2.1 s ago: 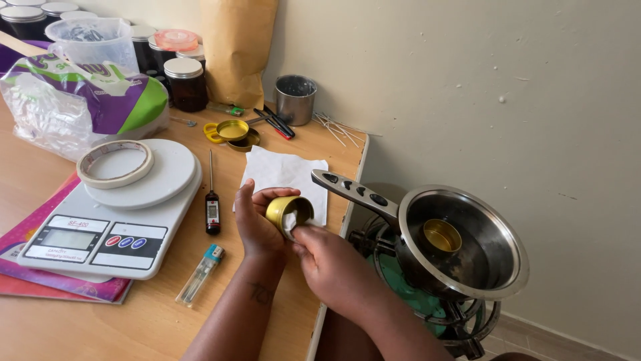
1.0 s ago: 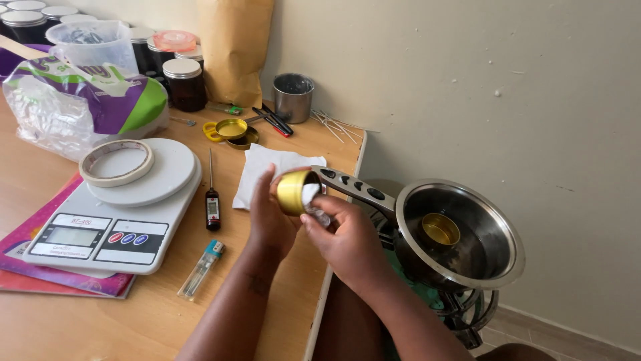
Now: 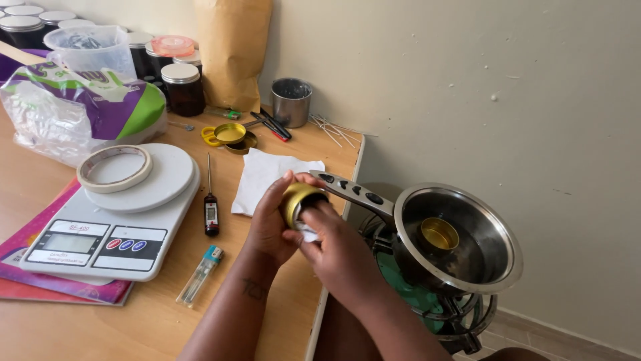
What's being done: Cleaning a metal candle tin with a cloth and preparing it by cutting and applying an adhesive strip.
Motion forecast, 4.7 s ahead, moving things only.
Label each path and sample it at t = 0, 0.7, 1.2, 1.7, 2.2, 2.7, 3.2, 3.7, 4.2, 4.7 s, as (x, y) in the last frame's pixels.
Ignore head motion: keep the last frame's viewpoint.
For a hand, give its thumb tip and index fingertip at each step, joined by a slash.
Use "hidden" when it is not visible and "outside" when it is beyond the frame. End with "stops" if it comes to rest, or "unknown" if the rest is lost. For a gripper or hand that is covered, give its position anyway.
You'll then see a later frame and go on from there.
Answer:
small gold candle tin: (303, 204) (310, 201) (290, 189) (289, 185) (303, 193) (290, 192) (289, 205) (288, 221) (302, 216) hidden
crumpled white tissue: (307, 232) (327, 183) (280, 204) (276, 200) (318, 219) (302, 198) (290, 197) (295, 201) (316, 242) (286, 209)
left hand: (290, 172)/(309, 184) (292, 173)/(313, 175) (276, 180)/(290, 189) (270, 176)/(274, 190) (281, 170)/(292, 177) (243, 174)/(290, 195) (251, 179)/(310, 179) (230, 185)/(292, 219) (255, 179)/(286, 216) (284, 180)/(279, 204)
right hand: (286, 236)/(292, 215) (326, 207)/(324, 184) (266, 242)/(264, 200) (254, 238)/(262, 193) (320, 211)/(310, 214) (312, 197)/(325, 172) (298, 212)/(301, 181) (300, 197)/(295, 196) (316, 208)/(294, 228) (289, 223)/(284, 195)

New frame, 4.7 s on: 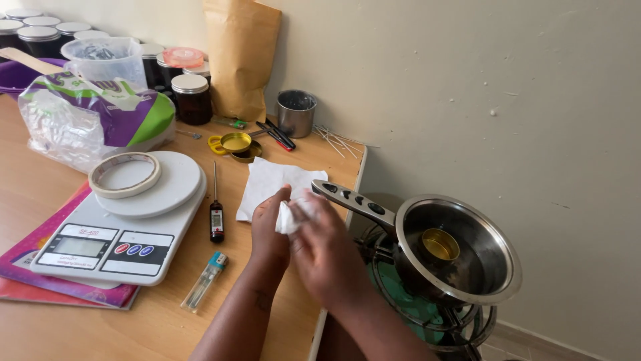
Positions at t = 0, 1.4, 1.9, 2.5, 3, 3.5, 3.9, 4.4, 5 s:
small gold candle tin: hidden (291, 206) (291, 211) (293, 216) (293, 222) (262, 209) (255, 197) (298, 145) (309, 152)
crumpled white tissue: (290, 216) (301, 228) (290, 233) (289, 227) (315, 231) (323, 240) (284, 245) stops
left hand: (288, 188)/(283, 211) (265, 186)/(302, 195) (261, 193)/(292, 210) (268, 187)/(283, 203) (277, 185)/(285, 202) (221, 186)/(246, 189) (233, 182)/(242, 181) (222, 179)/(239, 172) (200, 193)/(244, 194)
right hand: (293, 230)/(289, 202) (291, 236)/(289, 200) (294, 245)/(283, 215) (302, 243)/(275, 225) (293, 234)/(298, 241) (314, 237)/(320, 221) (274, 225)/(266, 201) (308, 154)/(308, 153) (271, 178)/(268, 179)

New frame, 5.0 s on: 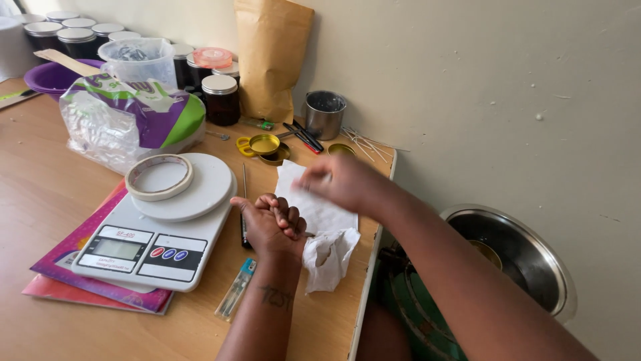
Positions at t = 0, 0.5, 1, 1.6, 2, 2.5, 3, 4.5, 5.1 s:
crumpled white tissue: (330, 258) (333, 261) (288, 221) (238, 178) (265, 179) stops
white paper napkin: (316, 206) (316, 206) (316, 206) (316, 206) (329, 204) (332, 203) (339, 208) (330, 209) (350, 203)
white paper napkin: hidden hidden hidden hidden hidden (302, 227) (321, 233) (324, 235) (345, 211)
left hand: (230, 198)/(274, 200) (258, 183)/(276, 189) (258, 185)/(269, 176) (254, 176)/(209, 165) (268, 196)/(260, 186) (288, 193)/(276, 202) (324, 182)/(318, 207) (255, 181)/(289, 179) (275, 176)/(319, 183)
right hand: (305, 187)/(300, 186) (335, 250)/(321, 249) (266, 218)/(256, 215) (303, 233)/(309, 227) (305, 232)/(307, 231) (334, 216)/(329, 218) (340, 219)/(344, 206) (345, 218)/(343, 219) (307, 243)/(302, 231)

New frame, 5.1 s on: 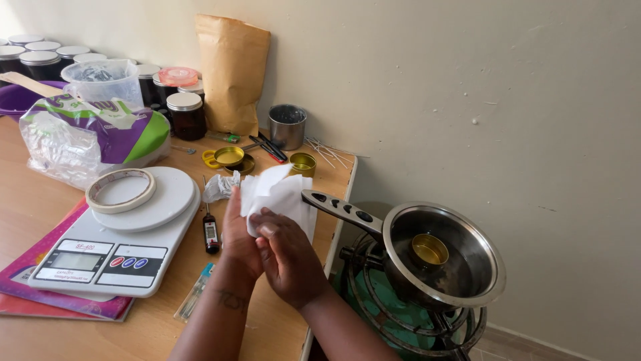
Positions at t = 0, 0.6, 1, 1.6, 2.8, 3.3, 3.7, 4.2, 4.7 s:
small gold candle tin: (430, 250) (430, 250) (430, 250) (430, 250) (425, 244) (424, 231) (432, 211) (448, 194) (390, 159)
white paper napkin: (272, 196) (248, 196) (271, 171) (264, 188) (259, 195) (260, 196) (261, 196) (262, 196) (248, 191)
white paper napkin: (301, 213) (290, 228) stops
left hand: (234, 184)/(277, 188) (215, 186)/(248, 169) (174, 205)/(207, 196) (175, 196)/(241, 164) (213, 188)/(235, 178) (211, 186)/(236, 176) (215, 192)/(229, 175) (215, 191)/(230, 176) (196, 201)/(224, 174)
right hand: (260, 241)/(256, 231) (280, 224)/(297, 202) (296, 191)/(294, 212) (292, 215)/(291, 229) (432, 241)/(427, 248) (445, 228)/(441, 222) (459, 210)/(460, 208) (478, 207)/(472, 202) (409, 168)/(408, 166)

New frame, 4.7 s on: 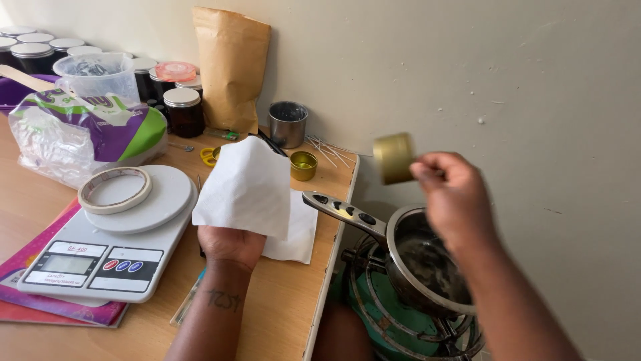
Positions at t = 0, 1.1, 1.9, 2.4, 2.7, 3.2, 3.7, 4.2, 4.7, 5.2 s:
small gold candle tin: (395, 158) (251, 208) (282, 201) (258, 208) (267, 213) (258, 214) (261, 220) (261, 222) (240, 218) (244, 218)
white paper napkin: (246, 190) (255, 194) (277, 190) (257, 192) (259, 194) (258, 192) (256, 197) (251, 199) (246, 192) (247, 193)
left hand: (192, 200)/(222, 171) (236, 186)/(244, 188) (262, 186)/(282, 191) (232, 182)/(249, 183) (229, 187)/(247, 203) (220, 189)/(236, 189) (218, 192)/(229, 193) (214, 197)/(221, 194) (205, 197)/(245, 188) (214, 199)/(231, 205)
right hand: (414, 168)/(414, 166) (286, 218)/(277, 226) (281, 218)/(302, 192) (253, 227)/(278, 192) (258, 223)/(285, 192) (273, 218)/(276, 194) (275, 217)/(280, 197) (272, 221)/(275, 196) (247, 241)/(253, 194) (252, 236)/(256, 193)

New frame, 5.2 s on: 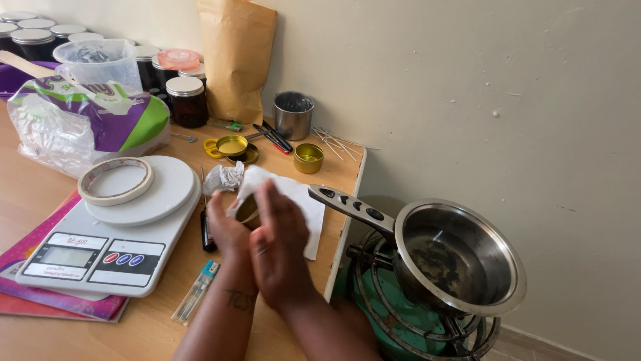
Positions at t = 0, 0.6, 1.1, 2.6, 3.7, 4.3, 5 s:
small gold candle tin: (249, 214) (271, 209) (261, 213) (249, 201) (253, 206) (268, 215) (260, 216)
white paper napkin: (252, 188) (273, 185) (268, 181) (297, 214) (258, 218) (273, 224) (270, 221)
left hand: (218, 193)/(236, 200) (230, 190)/(267, 185) (245, 182)/(261, 191) (227, 185)/(248, 179) (242, 185)/(259, 185) (259, 187)/(272, 189) (250, 189)/(266, 186)
right hand: (259, 233)/(263, 188) (279, 217)/(296, 189) (270, 228)/(278, 186) (314, 218)/(320, 207) (257, 267)/(238, 202) (275, 258)/(257, 238) (275, 248)/(267, 247)

